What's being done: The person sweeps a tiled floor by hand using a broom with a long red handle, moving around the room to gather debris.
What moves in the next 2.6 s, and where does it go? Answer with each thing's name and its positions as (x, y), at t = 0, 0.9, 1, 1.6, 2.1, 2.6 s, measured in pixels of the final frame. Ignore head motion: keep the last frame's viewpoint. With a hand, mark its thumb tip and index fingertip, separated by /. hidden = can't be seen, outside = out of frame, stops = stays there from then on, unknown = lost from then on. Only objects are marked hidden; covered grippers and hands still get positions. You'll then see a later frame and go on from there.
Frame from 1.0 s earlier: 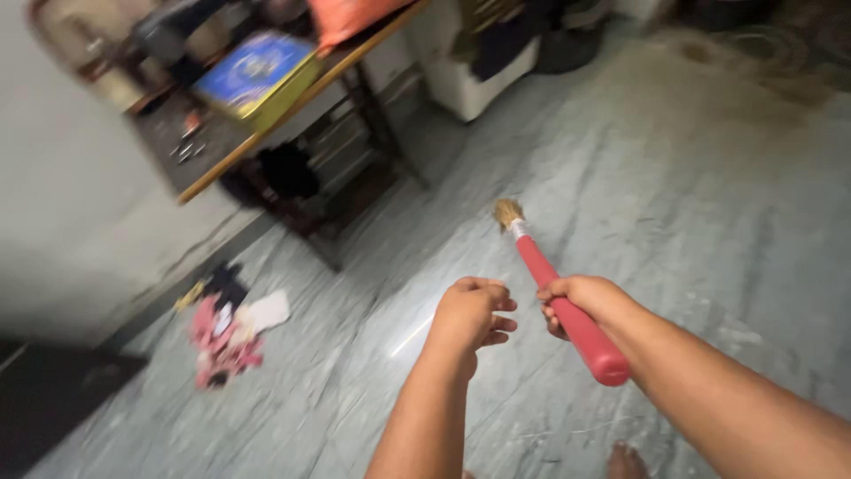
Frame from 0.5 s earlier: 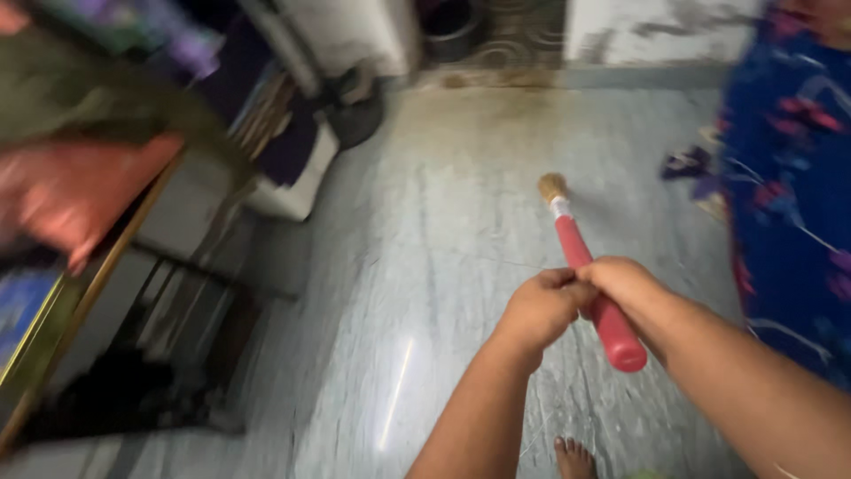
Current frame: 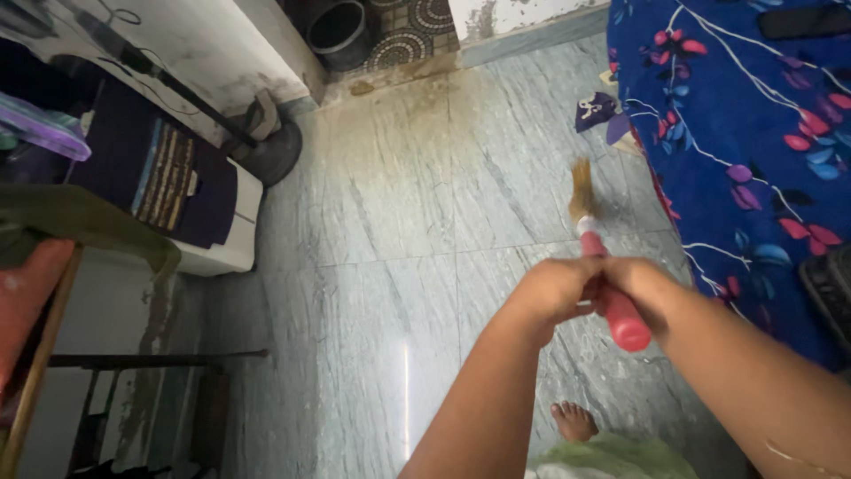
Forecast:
broom with red handle: (594, 249) (421, 389) (398, 429) outside (402, 306) (570, 220)
left hand: (598, 259)/(608, 275) (425, 411)/(441, 420) (407, 450)/(426, 457) outside (417, 306)/(437, 325) (567, 242)/(566, 242)
right hand: (590, 266)/(581, 275) (443, 416)/(445, 424) (419, 455)/(421, 464) outside (437, 325)/(439, 336) (574, 236)/(572, 246)

